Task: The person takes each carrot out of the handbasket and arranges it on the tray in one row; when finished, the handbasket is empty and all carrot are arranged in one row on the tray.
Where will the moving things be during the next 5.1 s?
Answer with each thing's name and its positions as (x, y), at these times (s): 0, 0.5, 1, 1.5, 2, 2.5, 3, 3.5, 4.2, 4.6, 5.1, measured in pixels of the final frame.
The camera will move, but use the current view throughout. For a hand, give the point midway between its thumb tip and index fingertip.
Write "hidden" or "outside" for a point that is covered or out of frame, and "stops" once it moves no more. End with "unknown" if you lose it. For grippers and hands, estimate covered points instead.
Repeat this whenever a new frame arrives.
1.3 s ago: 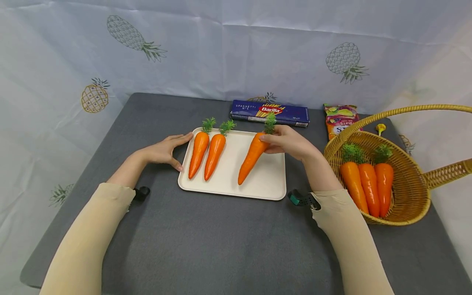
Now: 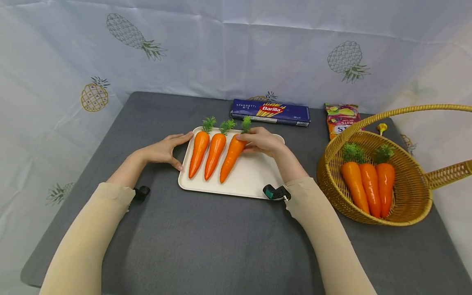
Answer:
right hand: (238, 138) (235, 138) (231, 139) (228, 139) (228, 140) (229, 140) (236, 138) (246, 126) (292, 107) (320, 116) (355, 155)

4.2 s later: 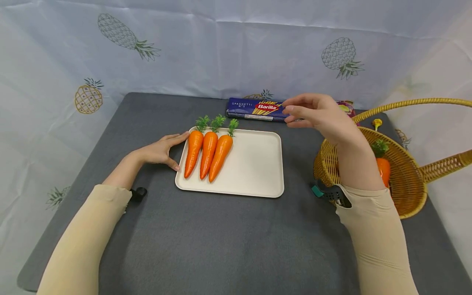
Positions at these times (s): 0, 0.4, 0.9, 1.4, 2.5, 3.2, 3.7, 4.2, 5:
light orange toy carrot: (350, 179) (350, 179) (350, 179) (350, 179) (349, 179) (352, 173) (361, 161) (362, 153) (347, 164)
right hand: (286, 105) (314, 113) (349, 152) (359, 145) (345, 162) (353, 152) (369, 137) (377, 129) (365, 138)

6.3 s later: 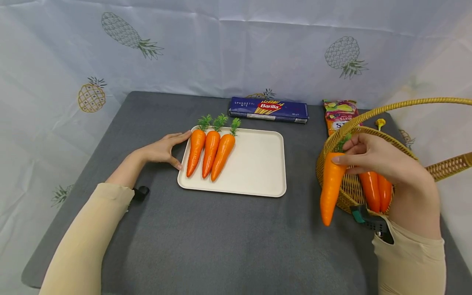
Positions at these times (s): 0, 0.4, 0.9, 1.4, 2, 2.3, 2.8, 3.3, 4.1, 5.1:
light orange toy carrot: (332, 184) (325, 181) (303, 171) (283, 156) (258, 151) (250, 150) (241, 153) (238, 156) stops
right hand: (343, 154) (339, 151) (319, 143) (296, 130) (269, 129) (261, 130) (250, 135) (246, 139) (242, 139) (240, 138)

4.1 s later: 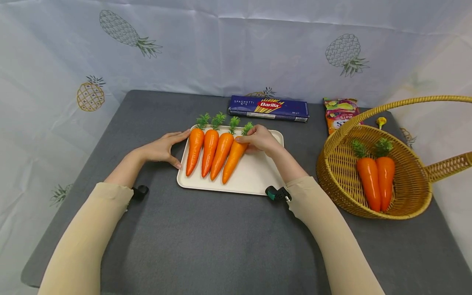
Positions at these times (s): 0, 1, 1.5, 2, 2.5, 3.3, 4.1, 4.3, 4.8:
right hand: (242, 138) (239, 137) (240, 137) (250, 133) (288, 124) (371, 151) (379, 145) (381, 149) (370, 158)

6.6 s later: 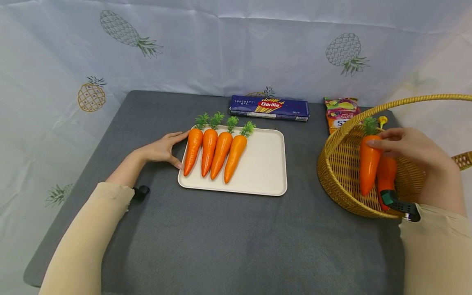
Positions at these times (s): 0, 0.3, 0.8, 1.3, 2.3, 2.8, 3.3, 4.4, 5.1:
dark orange toy carrot: (369, 162) (369, 159) (366, 157) (363, 159) (333, 176) (311, 180) (288, 163) (259, 157) (253, 157)
right hand: (380, 140) (379, 137) (377, 133) (378, 132) (352, 158) (324, 158) (298, 142) (265, 139) (256, 142)

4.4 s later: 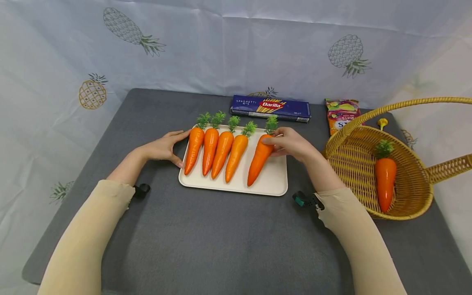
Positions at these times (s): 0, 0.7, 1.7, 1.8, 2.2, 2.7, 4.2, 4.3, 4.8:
dark orange toy carrot: (260, 157) (254, 157) stops
right hand: (267, 139) (257, 141) (254, 144) (254, 143) (254, 142) (256, 142) (277, 124) (281, 123) (315, 118)

